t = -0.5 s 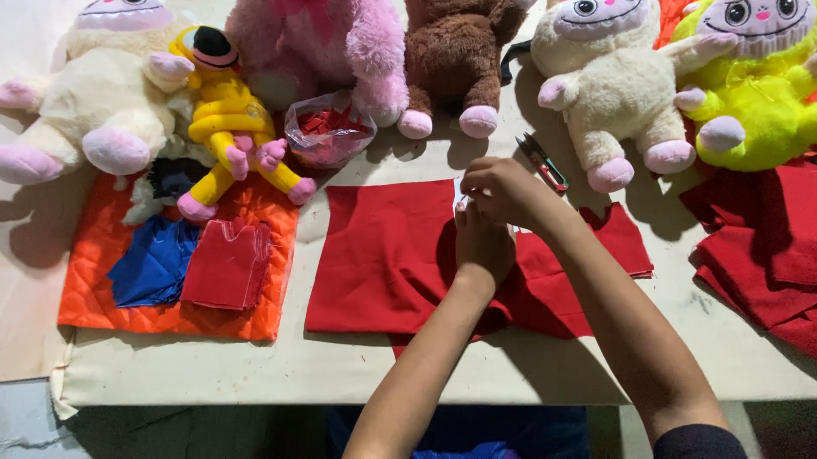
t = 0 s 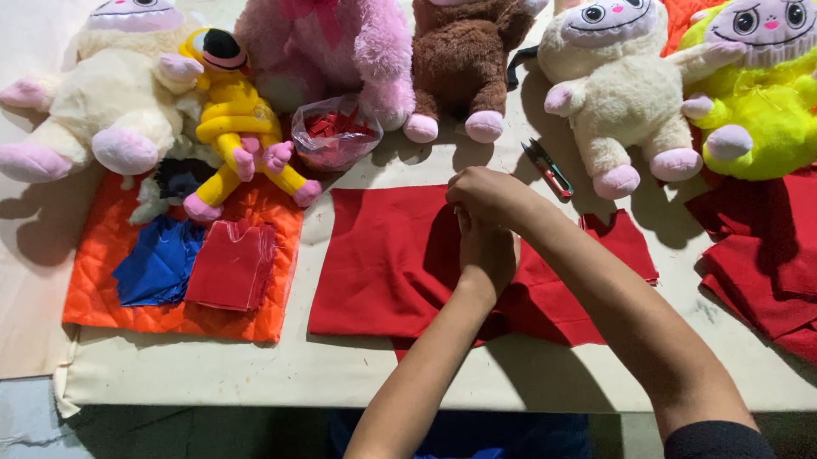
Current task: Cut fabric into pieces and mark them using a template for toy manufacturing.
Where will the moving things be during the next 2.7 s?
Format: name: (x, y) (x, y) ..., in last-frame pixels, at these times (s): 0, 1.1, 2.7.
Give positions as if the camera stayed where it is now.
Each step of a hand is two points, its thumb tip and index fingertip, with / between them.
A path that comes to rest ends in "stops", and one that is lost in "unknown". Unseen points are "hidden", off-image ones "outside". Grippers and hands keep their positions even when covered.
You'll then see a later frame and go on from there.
left hand: (508, 240)/(497, 232) (510, 232)/(494, 227) (513, 232)/(505, 209)
right hand: (461, 206)/(462, 212) (454, 191)/(459, 202) (476, 202)/(468, 208)

